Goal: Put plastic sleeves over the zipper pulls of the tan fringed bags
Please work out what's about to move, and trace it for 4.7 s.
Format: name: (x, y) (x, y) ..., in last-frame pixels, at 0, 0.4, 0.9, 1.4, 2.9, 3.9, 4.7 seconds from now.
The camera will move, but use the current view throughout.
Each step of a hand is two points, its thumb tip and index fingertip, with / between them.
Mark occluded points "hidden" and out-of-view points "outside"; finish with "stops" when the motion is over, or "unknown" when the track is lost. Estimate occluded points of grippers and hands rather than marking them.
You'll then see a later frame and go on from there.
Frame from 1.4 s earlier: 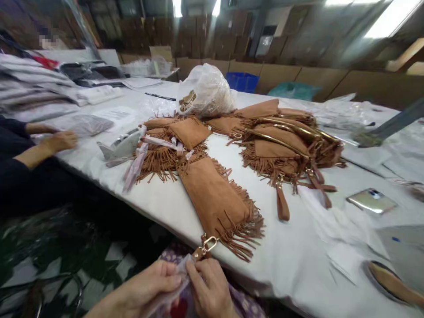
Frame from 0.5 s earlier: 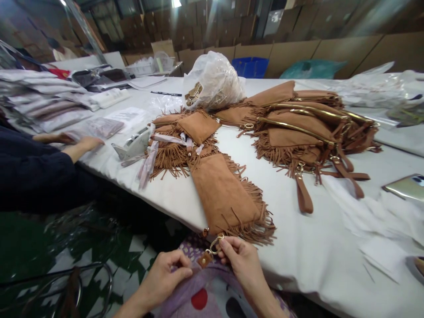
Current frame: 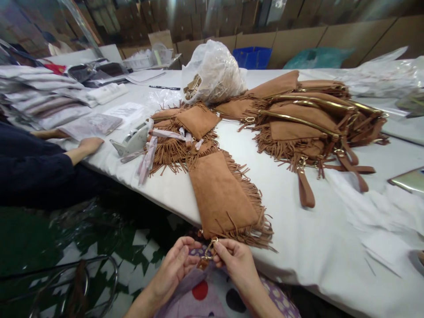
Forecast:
tan fringed bag with wrist strap: (224, 194) (223, 195) (223, 198) (222, 196) (246, 202) stops
long clear plastic sleeve: (191, 272) (190, 276) (201, 257) (203, 250) (199, 240) (200, 251) (198, 253)
left hand: (189, 244)/(194, 242) (190, 263)/(186, 272) (206, 244)/(201, 252) (204, 241)/(202, 248) (202, 238)/(202, 245) (206, 248)/(208, 246) (212, 236)/(211, 241)

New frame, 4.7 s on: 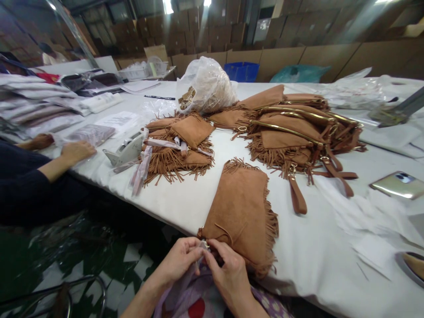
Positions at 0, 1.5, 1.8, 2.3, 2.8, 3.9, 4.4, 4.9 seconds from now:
long clear plastic sleeve: (194, 268) (196, 257) (188, 269) (191, 253) (194, 260) (195, 261) (199, 254) (204, 247)
left hand: (208, 248)/(208, 253) (204, 238)/(203, 243) (203, 236)/(197, 243) (196, 246)/(201, 264) (193, 246)/(201, 266) (193, 252)/(198, 255) (196, 253)/(197, 256) (199, 267)/(209, 260)
right hand: (208, 250)/(206, 243) (213, 241)/(210, 252) (200, 241)/(199, 252) (199, 236)/(200, 251) (198, 242)/(203, 259) (199, 241)/(200, 259) (202, 238)/(202, 258) (196, 242)/(205, 257)

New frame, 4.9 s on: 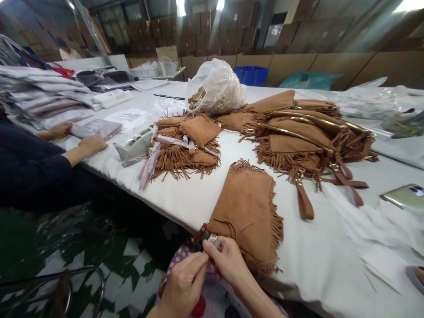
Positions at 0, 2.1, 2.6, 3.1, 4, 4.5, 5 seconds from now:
long clear plastic sleeve: (210, 245) hidden hidden (213, 261) (215, 264) (210, 269) (212, 268)
right hand: (202, 238)/(211, 254) outside unknown

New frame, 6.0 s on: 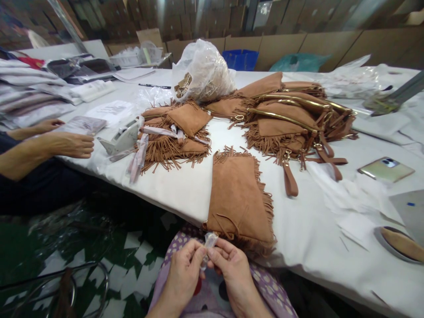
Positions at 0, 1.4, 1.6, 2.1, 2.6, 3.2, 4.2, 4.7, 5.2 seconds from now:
tan fringed bag with wrist strap: (238, 196) (239, 196) (239, 196) (239, 197) (243, 195) (248, 201) (255, 197) (246, 193) (234, 188)
long clear plastic sleeve: (207, 248) (210, 245) (211, 246) (200, 262) (195, 261) (209, 264) (261, 263) hidden hidden
left hand: (204, 245)/(207, 258) (203, 259)/(209, 249) (204, 264)/(211, 252) (198, 274)/(201, 254) unknown
right hand: (207, 248)/(207, 240) (207, 244)/(210, 243) (209, 246)/(210, 244) (210, 236)/(211, 249) (218, 235)/(217, 245) (230, 246)/(222, 235) (280, 228)/(275, 229) outside outside

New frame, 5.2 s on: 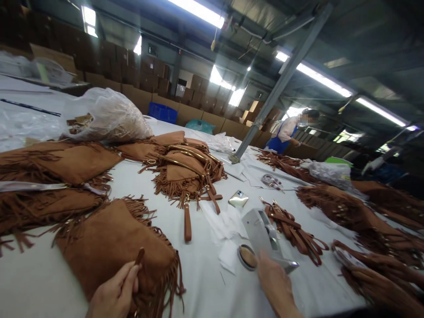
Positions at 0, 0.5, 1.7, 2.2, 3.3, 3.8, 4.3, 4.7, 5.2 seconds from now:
tan fringed bag with wrist strap: (118, 249) (118, 242) stops
small translucent white sleeve: (229, 254) (229, 250) (161, 273) (160, 262) (152, 278) (161, 277) (174, 262) (172, 260) (165, 264)
left hand: (142, 267)/(143, 279) (153, 258)/(151, 274) (151, 271)/(148, 285) (151, 266)/(148, 278) (149, 267)/(147, 279) (151, 265)/(148, 282) (150, 269)/(150, 285) (153, 274)/(154, 288) (151, 279)/(159, 263)
right hand: (259, 259)/(257, 262) (231, 261)/(225, 258) (162, 261)/(161, 266) (166, 264)/(164, 254) (143, 289)/(146, 286) (160, 265)/(157, 271) (173, 253)/(171, 254) (175, 248)/(172, 259) (166, 254)/(163, 266)

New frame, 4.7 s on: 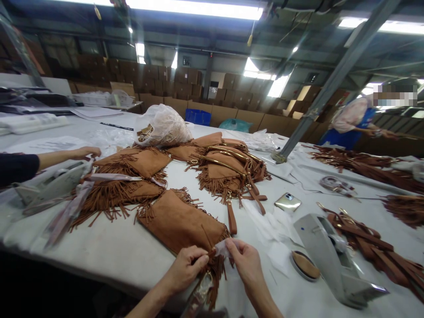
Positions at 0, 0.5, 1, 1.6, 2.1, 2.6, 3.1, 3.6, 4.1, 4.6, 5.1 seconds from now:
long clear plastic sleeve: (198, 298) (197, 299) (196, 298) (198, 296) (195, 301) (207, 291) (208, 293) (203, 303) (212, 282) stops
small translucent white sleeve: (222, 249) (217, 251) (218, 249) (214, 242) (220, 242) (222, 237) (225, 252) (218, 269) (188, 291) (189, 303) (187, 306)
left hand: (209, 255)/(210, 268) (208, 260)/(212, 248) (207, 256)/(211, 256) (206, 253)/(204, 257) (201, 268)/(205, 253) (210, 251)/(214, 254) (210, 256)/(213, 256) (201, 266)/(202, 262) (189, 286)/(188, 309) (189, 313)/outside (184, 309)/outside
right hand: (226, 238)/(223, 248) (219, 241)/(217, 251) (212, 244)/(213, 232) (205, 247)/(203, 252) (210, 245)/(207, 255) (213, 243)/(215, 259) (213, 253)/(211, 265) (210, 268)/(208, 262) (196, 312)/(187, 292) (193, 282)/(191, 297) (198, 276)/(195, 303)

